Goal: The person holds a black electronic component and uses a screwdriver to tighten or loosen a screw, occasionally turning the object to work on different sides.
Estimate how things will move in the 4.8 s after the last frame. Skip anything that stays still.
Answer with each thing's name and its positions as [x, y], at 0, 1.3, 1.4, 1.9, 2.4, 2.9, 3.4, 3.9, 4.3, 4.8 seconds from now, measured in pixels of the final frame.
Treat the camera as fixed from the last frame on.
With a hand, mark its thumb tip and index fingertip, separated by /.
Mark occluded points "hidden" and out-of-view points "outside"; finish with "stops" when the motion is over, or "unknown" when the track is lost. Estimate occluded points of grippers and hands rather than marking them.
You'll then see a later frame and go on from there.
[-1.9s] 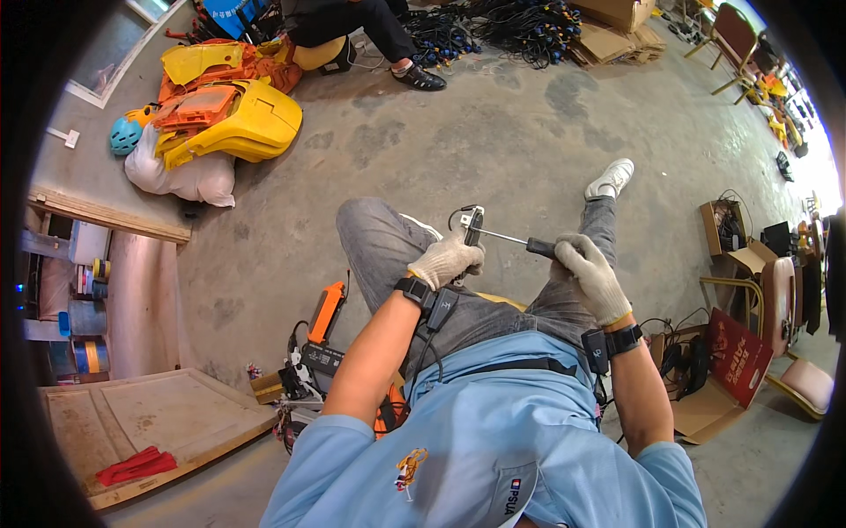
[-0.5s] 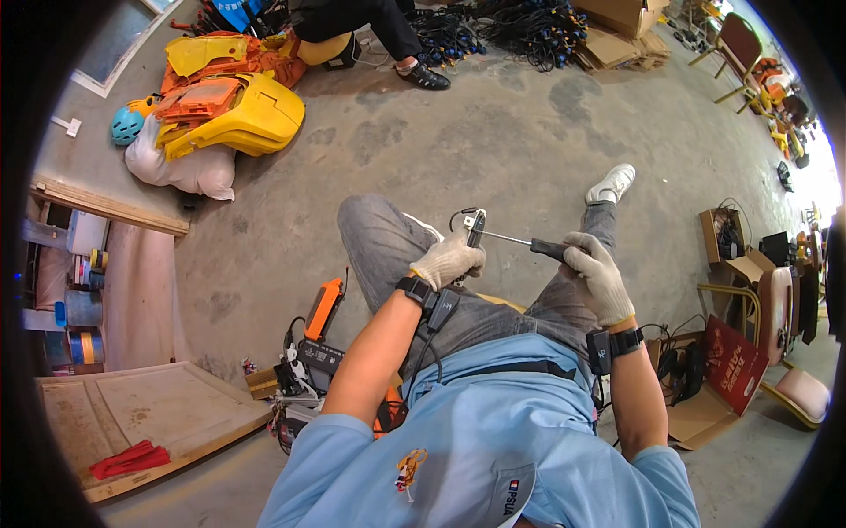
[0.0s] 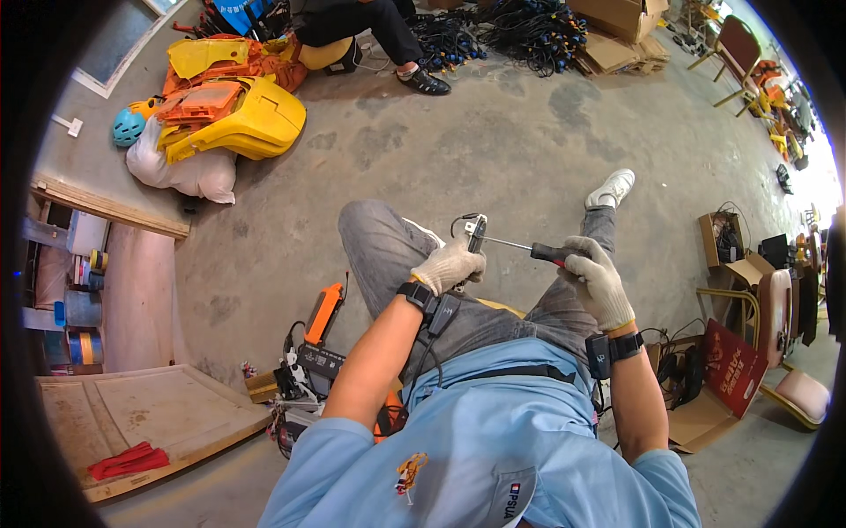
left hand: [480, 268]/[477, 265] [485, 265]/[476, 269] [484, 262]/[476, 272] [470, 220]/[484, 254] [466, 216]/[482, 254] [466, 219]/[483, 252] [469, 218]/[482, 256] [472, 221]/[482, 260] [468, 215]/[484, 253] [482, 222]/[483, 242]

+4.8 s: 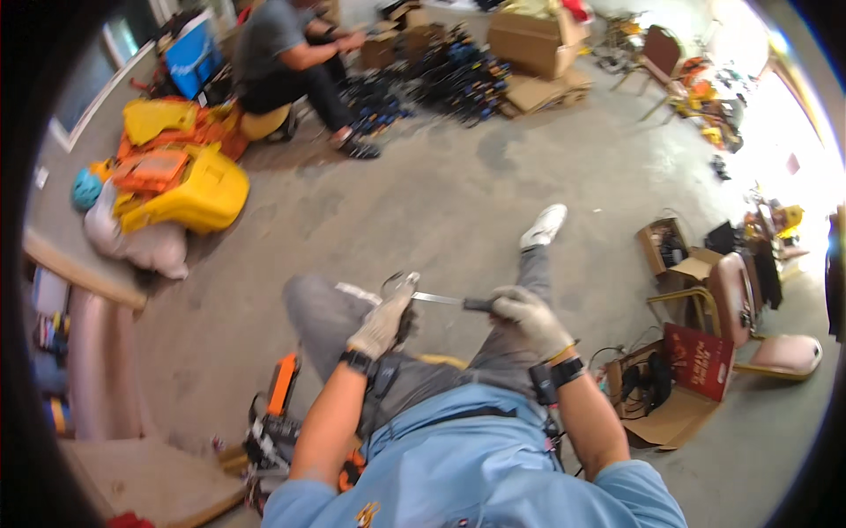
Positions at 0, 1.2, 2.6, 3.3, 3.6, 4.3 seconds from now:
screwdriver with black and red handle: [467, 304] [449, 307] [465, 303] [460, 309] stops
left hand: [411, 284]/[416, 302] [389, 284]/[400, 307] [395, 273]/[412, 286] [388, 276]/[412, 290] stops
right hand: [498, 302]/[491, 296] [473, 305]/[467, 309] [491, 305]/[485, 309] stops

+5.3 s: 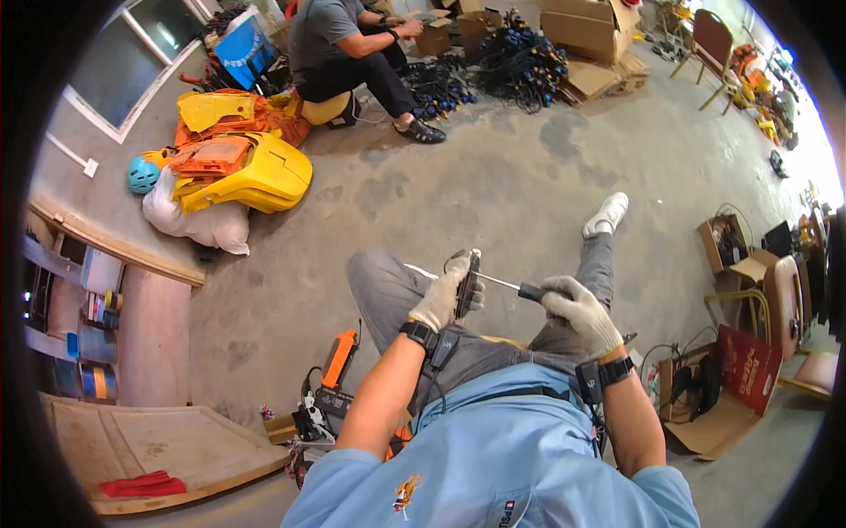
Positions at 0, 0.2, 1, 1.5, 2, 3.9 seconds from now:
left hand: [461, 257]/[478, 271] [469, 260]/[483, 276] [484, 263]/[491, 284] [464, 265]/[470, 280] [458, 261]/[465, 279] [464, 245]/[484, 269]
right hand: [550, 295]/[544, 291] [557, 289]/[551, 285] [573, 277]/[562, 286] [552, 281]/[542, 281] [542, 287]/[535, 282] [569, 274]/[558, 283]

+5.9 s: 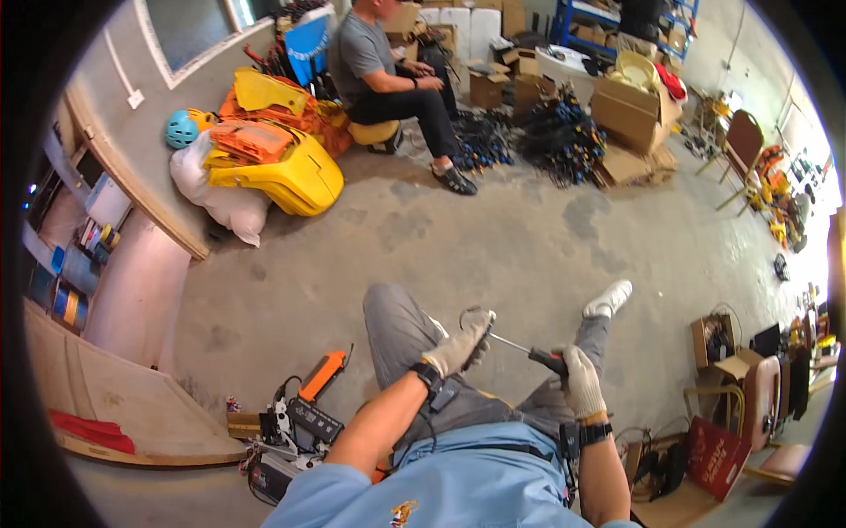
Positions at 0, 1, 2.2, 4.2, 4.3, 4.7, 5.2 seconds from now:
black electronic component with white bracket: [478, 341] [479, 338] [479, 339] [478, 340] [477, 340] [490, 345] [499, 350]
screwdriver with black and red handle: [531, 352] [531, 350] [532, 353] [538, 333] [535, 332] stops
left hand: [484, 315]/[485, 347] [489, 316]/[484, 349] [487, 315]/[487, 348] [479, 316]/[485, 334] [480, 319]/[485, 336] [492, 326]/[499, 340] [508, 335]/[509, 350]
right hand: [556, 363]/[554, 352] [555, 360]/[552, 352] [564, 359]/[559, 351] [565, 351]/[553, 345] [562, 352]/[549, 345] [533, 345]/[521, 345] [513, 351]/[522, 343]

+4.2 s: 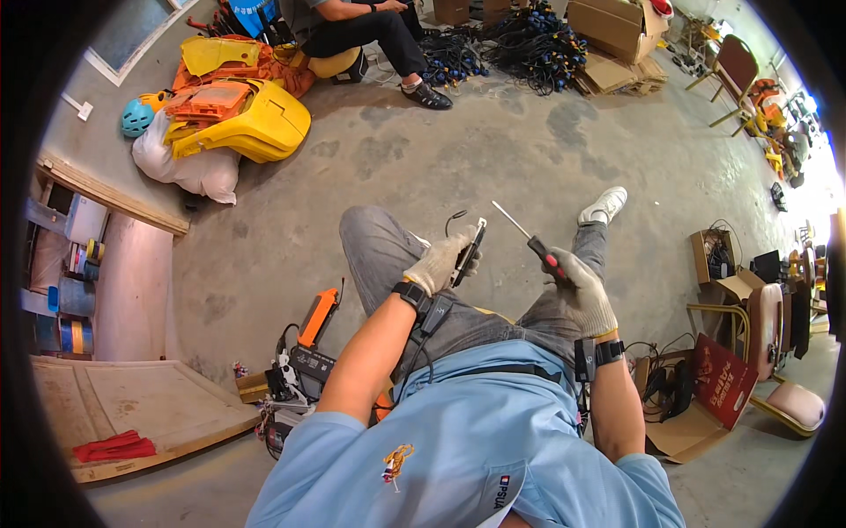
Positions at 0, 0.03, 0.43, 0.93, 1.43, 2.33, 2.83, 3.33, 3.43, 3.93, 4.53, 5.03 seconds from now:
black electronic component with white bracket: [468, 253] [468, 254] [481, 258] [491, 262] [494, 269] [501, 266] [494, 261] [463, 253] [463, 252] [463, 247] stops
screwdriver with black and red handle: [531, 240] [528, 239] [519, 236] [523, 242] [520, 243] [526, 241] [525, 246] [538, 252] [540, 250] [552, 247] [524, 264] [516, 275]
left hand: [465, 228]/[475, 247] [468, 230]/[475, 249] [481, 236]/[490, 251] [499, 245]/[502, 261] [507, 254]/[511, 259] [514, 250]/[514, 260] [505, 247]/[504, 259] [462, 237]/[468, 242] [459, 235]/[467, 241] [462, 225]/[472, 238] [455, 218]/[471, 234] [455, 217]/[471, 232]
right hand: [563, 259]/[549, 253] [559, 259]/[545, 253] [527, 253]/[513, 254] [507, 261]/[515, 252] [512, 259]/[525, 256] [516, 260]/[522, 256] [519, 264]/[524, 259] [524, 265]/[529, 273] [526, 264]/[531, 271] [544, 263]/[544, 265] [551, 286]/[538, 267] [542, 292]/[527, 277]

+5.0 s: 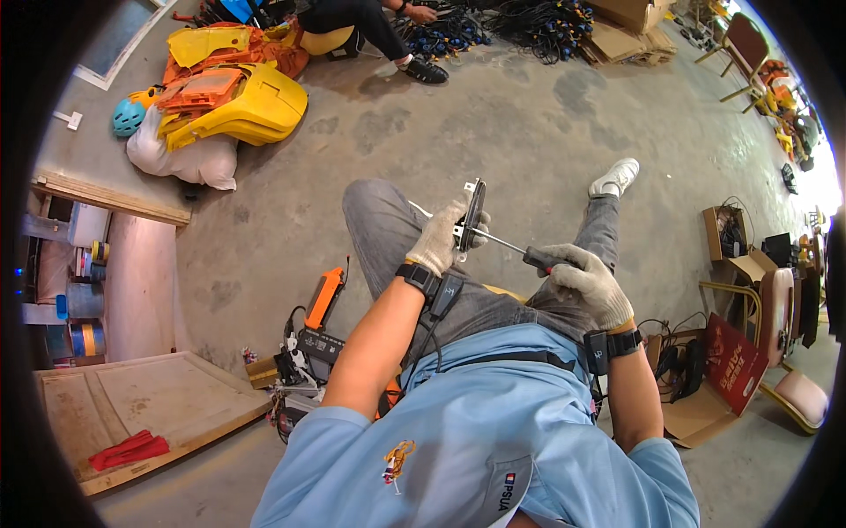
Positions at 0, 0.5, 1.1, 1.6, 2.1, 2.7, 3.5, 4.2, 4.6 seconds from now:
black electronic component with white bracket: [469, 219] [472, 218] [473, 219] [472, 222] [471, 218] [461, 221] [453, 229] [471, 222] [473, 221]
right hand: [555, 272]/[540, 255] [557, 273]/[541, 257] [560, 269]/[544, 260] [551, 275]/[538, 264] [564, 252]/[549, 257] [559, 244]/[541, 253] [549, 259]/[542, 248] [569, 249]/[559, 244] [572, 250]/[562, 243]

